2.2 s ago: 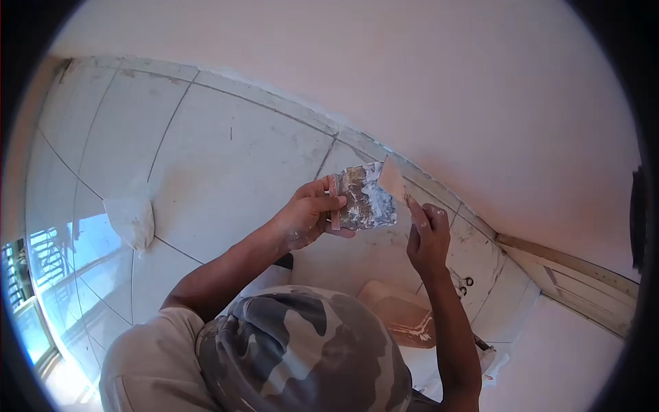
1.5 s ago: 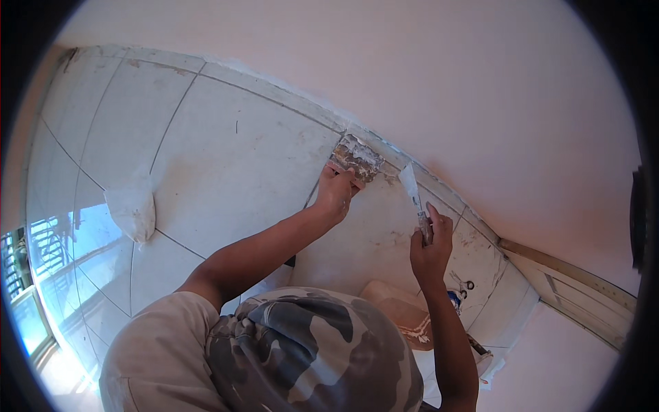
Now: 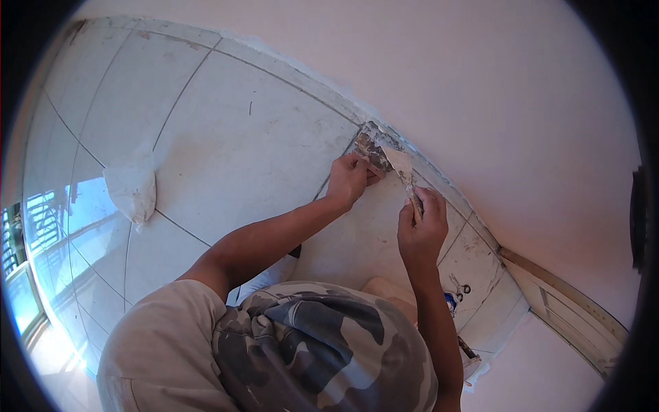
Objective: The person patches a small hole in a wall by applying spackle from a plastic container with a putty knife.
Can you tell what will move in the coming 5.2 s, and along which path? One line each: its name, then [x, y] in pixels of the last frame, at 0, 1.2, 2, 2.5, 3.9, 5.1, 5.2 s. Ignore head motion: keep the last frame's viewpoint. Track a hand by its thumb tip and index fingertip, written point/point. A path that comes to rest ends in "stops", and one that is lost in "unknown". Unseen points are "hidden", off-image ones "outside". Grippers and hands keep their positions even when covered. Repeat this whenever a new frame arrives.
wide rusty metal scraper: [375, 148] [378, 147] [380, 150] [377, 149] [371, 146] [333, 148] [335, 147]
wooden-handled putty knife: [408, 185] [399, 151] [410, 145] [402, 140] [386, 156] [371, 142] [373, 142]
left hand: [367, 157]/[373, 167] [370, 156]/[376, 168] [366, 158]/[375, 169] [368, 158]/[371, 169] [368, 159]/[375, 171] [321, 157]/[329, 169] [322, 156]/[330, 168]
right hand: [410, 203]/[419, 187] [397, 156]/[405, 148] [411, 144]/[424, 141] [402, 140]/[415, 136] [383, 169]/[393, 165] [361, 159]/[371, 158] [362, 156]/[370, 157]

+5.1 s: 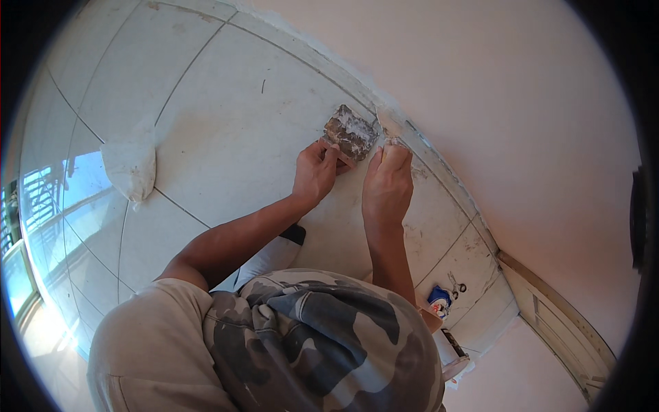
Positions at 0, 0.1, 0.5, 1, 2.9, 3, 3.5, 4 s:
wide rusty metal scraper: [348, 135] [350, 135] [352, 136] [353, 134] [355, 181] [336, 177] [277, 185] [434, 228]
wooden-handled putty knife: [390, 135] [392, 134] [399, 130] [423, 115] [437, 320] [437, 309] [469, 283] [435, 334]
left hand: [335, 143]/[342, 156] [336, 143]/[343, 155] [338, 144]/[343, 157] [341, 143]/[343, 156] [340, 168]/[336, 180] [318, 162]/[316, 173] [260, 151]/[263, 166] [423, 221]/[415, 226]
right hand: [378, 150]/[389, 151] [379, 148]/[388, 150] [390, 140]/[401, 140] [426, 115]/[435, 114] [449, 334]/[453, 334] [456, 320]/[463, 316] [490, 300]/[492, 290] [447, 348]/[451, 341]

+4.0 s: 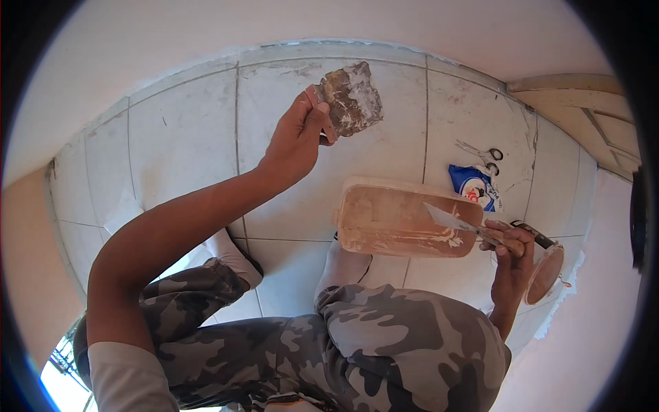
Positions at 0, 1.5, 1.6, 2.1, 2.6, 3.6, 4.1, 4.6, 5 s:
wide rusty metal scraper: [349, 100] [406, 158] [410, 159] [404, 156] [405, 155] [368, 121] [331, 91] [302, 52] [309, 64]
wooden-handled putty knife: [475, 230] [452, 240] [441, 241] [426, 220] [400, 212] [433, 207] [413, 74] [385, 49] [392, 68]
left hand: [321, 103]/[327, 114] [390, 150]/[388, 161] [393, 152]/[387, 159] [389, 150]/[384, 159] [388, 147]/[384, 163] [352, 127]/[347, 133] [313, 101]/[317, 105] [269, 50]/[290, 49] [276, 51]/[300, 49]
right hand: [502, 243]/[506, 231] [451, 250]/[461, 246] [436, 249]/[445, 246] [437, 223]/[439, 221] [414, 212]/[416, 211] [472, 224]/[467, 216] [454, 103]/[452, 96] [413, 86]/[421, 76] [435, 105]/[420, 96]

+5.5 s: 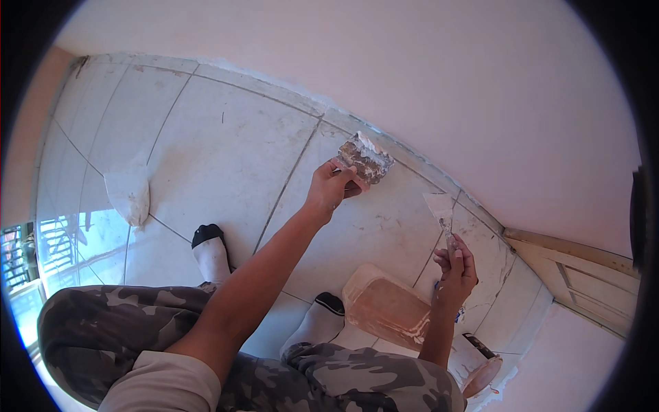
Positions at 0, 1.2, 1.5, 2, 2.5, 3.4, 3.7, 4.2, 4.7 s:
wide rusty metal scraper: [364, 161] [358, 142] stops
wooden-handled putty knife: [446, 226] [368, 146] [378, 139] [382, 136] [380, 122] stops
left hand: [355, 167]/[357, 172] [357, 151]/[362, 158] [357, 153]/[361, 159] stops
right hand: [457, 250]/[454, 241] [371, 159]/[379, 150] [379, 145]/[388, 136] [386, 135]/[395, 126] [382, 118]/[392, 107] [378, 116]/[389, 106] stops

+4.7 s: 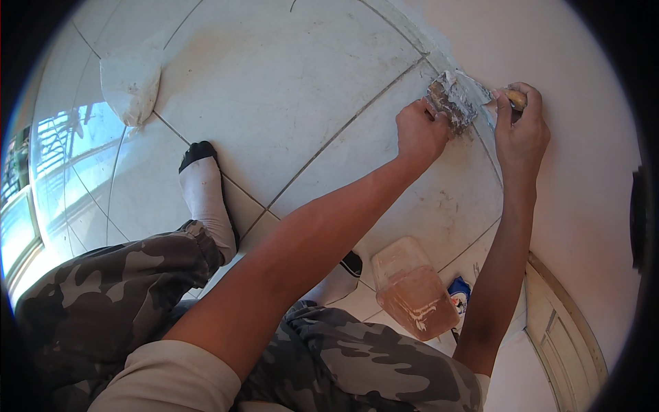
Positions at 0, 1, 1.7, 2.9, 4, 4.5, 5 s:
wooden-handled putty knife: [493, 94] [498, 92] [506, 100] [475, 106] [486, 82] [486, 80] [488, 77]
right hand: [500, 90]/[513, 88] [504, 88]/[517, 87] [515, 99]/[528, 99] [470, 112]/[489, 108] [491, 77]/[506, 76] [492, 75]/[508, 73] [492, 70]/[507, 68]

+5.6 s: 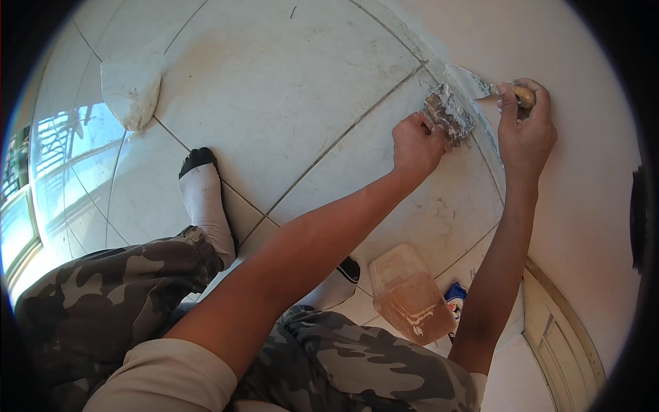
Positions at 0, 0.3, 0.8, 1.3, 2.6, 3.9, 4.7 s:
wide rusty metal scraper: [448, 114] [449, 116] [449, 115] [448, 115] [434, 106] [445, 113] [446, 113]
wooden-handled putty knife: [494, 90] [486, 86] [482, 82] [482, 78] [453, 113] [495, 93] [499, 109]
right hand: [502, 85]/[516, 83] [490, 80]/[505, 77] [487, 76]/[502, 73] [490, 73]/[506, 70] [448, 118]/[463, 113] [501, 90]/[514, 88] [508, 108]/[520, 107]

